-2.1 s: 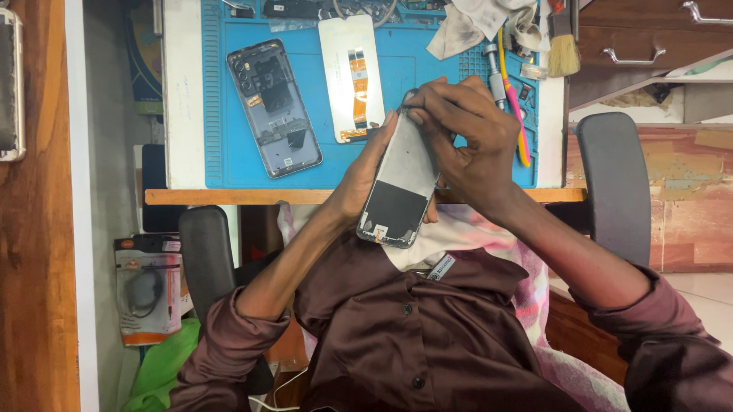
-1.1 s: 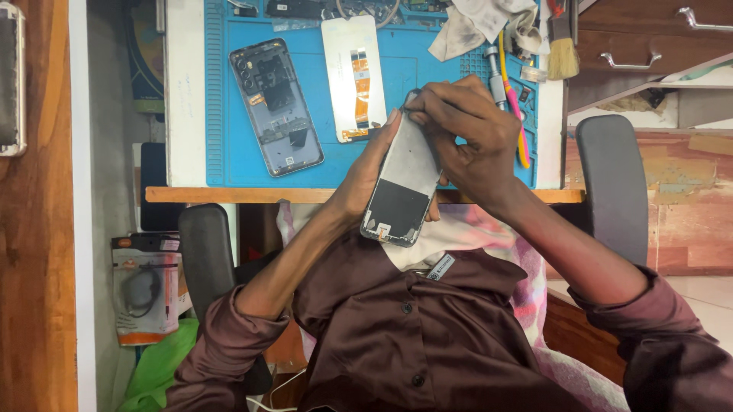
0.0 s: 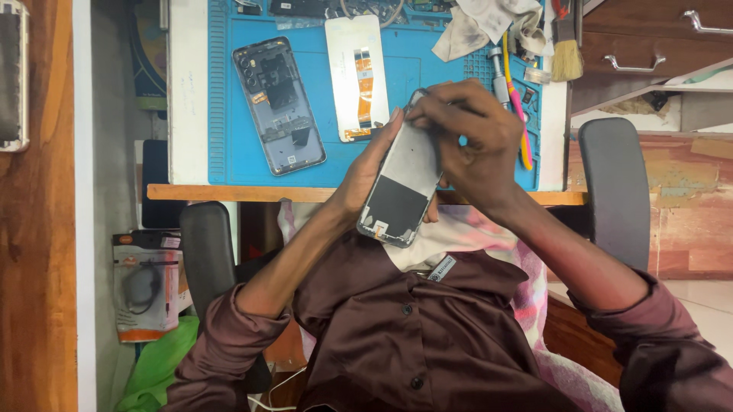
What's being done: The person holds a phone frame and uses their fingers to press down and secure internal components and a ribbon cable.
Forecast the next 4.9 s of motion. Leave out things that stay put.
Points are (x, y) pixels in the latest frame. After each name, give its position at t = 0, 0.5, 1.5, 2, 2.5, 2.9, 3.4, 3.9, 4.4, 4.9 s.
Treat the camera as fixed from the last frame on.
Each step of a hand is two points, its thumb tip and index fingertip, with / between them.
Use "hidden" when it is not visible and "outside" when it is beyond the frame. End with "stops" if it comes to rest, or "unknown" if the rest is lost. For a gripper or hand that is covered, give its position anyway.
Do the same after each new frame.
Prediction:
left hand: (390, 110)/(441, 158) (384, 112)/(441, 143) (380, 102)/(441, 80) (381, 98)/(447, 74) (366, 97)/(440, 79) (373, 113)/(431, 91) (387, 122)/(449, 152) (393, 121)/(449, 170) (388, 120)/(451, 150) (390, 122)/(444, 165)
right hand: (435, 112)/(418, 102) (422, 106)/(420, 92) (588, 20)/(595, 28) outside/(728, 14) (652, 9)/outside (451, 81)/(458, 59) (432, 103)/(438, 91) (429, 107)/(431, 98) (428, 109)/(433, 98) (426, 110)/(427, 98)

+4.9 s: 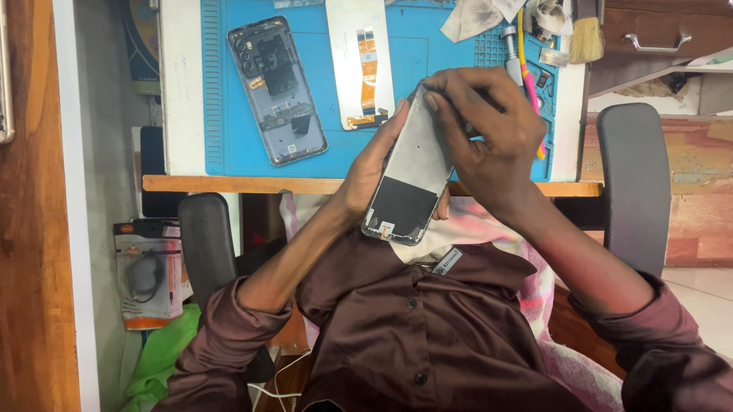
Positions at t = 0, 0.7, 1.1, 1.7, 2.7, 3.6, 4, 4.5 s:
left hand: (393, 106)/(450, 154) (393, 106)/(450, 144) (391, 105)/(446, 149) (388, 102)/(451, 141) (391, 105)/(451, 139) (392, 103)/(447, 148) stops
right hand: (432, 94)/(433, 81) (425, 103)/(427, 89) (429, 93)/(430, 81) (417, 106)/(422, 94) (432, 93)/(431, 77) (429, 92)/(430, 79) (434, 88)/(434, 76) (427, 96)/(426, 87)

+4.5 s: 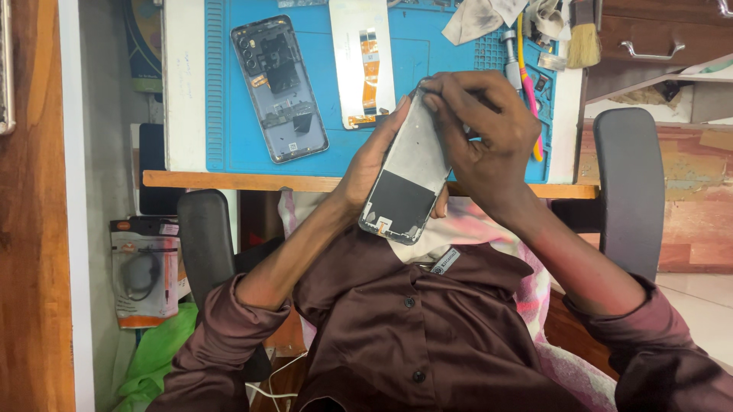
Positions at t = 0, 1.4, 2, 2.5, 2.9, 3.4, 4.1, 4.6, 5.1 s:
left hand: (395, 101)/(448, 150) (392, 102)/(449, 153) (387, 99)/(449, 140) (386, 96)/(452, 132) (383, 93)/(444, 87) (387, 96)/(455, 122) (389, 92)/(452, 99) (382, 89)/(440, 81) (383, 88)/(444, 83)
right hand: (432, 96)/(431, 87) (429, 99)/(429, 85) (419, 110)/(423, 92) (417, 116)/(420, 100) (410, 124)/(414, 110) (421, 107)/(423, 87) (409, 123)/(413, 105) (406, 131)/(405, 115) (408, 124)/(411, 105)

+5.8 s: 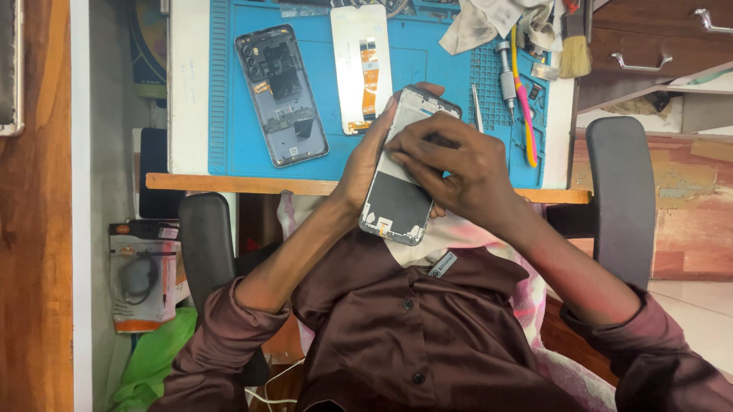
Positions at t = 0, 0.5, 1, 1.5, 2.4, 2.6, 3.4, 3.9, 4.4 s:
silver and black phone frame: (409, 165) (408, 160) (406, 157) (401, 157) (402, 155) (402, 149) (399, 152) stops
left hand: (386, 100)/(433, 91) (383, 96)/(435, 87) (377, 90)/(422, 87) (371, 93)/(418, 86) (368, 96)/(418, 84) (368, 93)/(418, 80) (368, 91)/(414, 81) (364, 88)/(416, 76) (371, 89)/(416, 79)
right hand: (398, 161)/(397, 144) (402, 143)/(403, 127) (396, 158)/(395, 141) (389, 169)/(388, 153) (391, 176)/(386, 161) (392, 168)/(389, 153) (385, 182)/(383, 168) (384, 180)/(383, 163) (379, 190)/(376, 175)

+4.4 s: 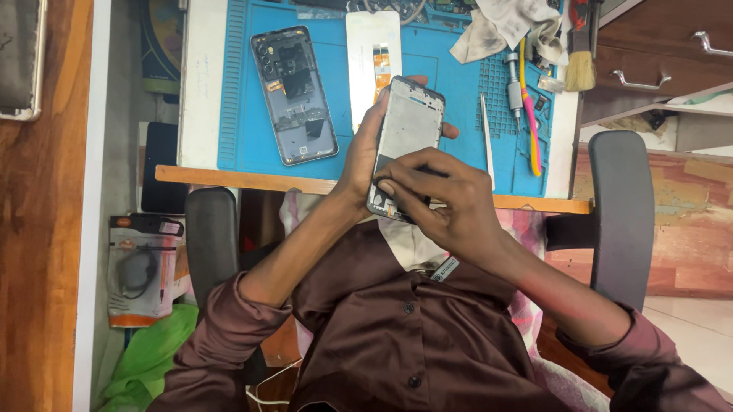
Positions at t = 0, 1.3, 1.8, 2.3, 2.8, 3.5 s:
left hand: (383, 90)/(428, 82) (366, 86)/(416, 68) (370, 84)/(416, 72) (372, 87)/(419, 79) (383, 93)/(432, 84) (384, 97)/(432, 87)
right hand: (389, 189)/(386, 175) (386, 198)/(382, 182) (387, 190)/(383, 174) (403, 175)/(407, 151) (402, 169)/(401, 146) (396, 181)/(395, 163)

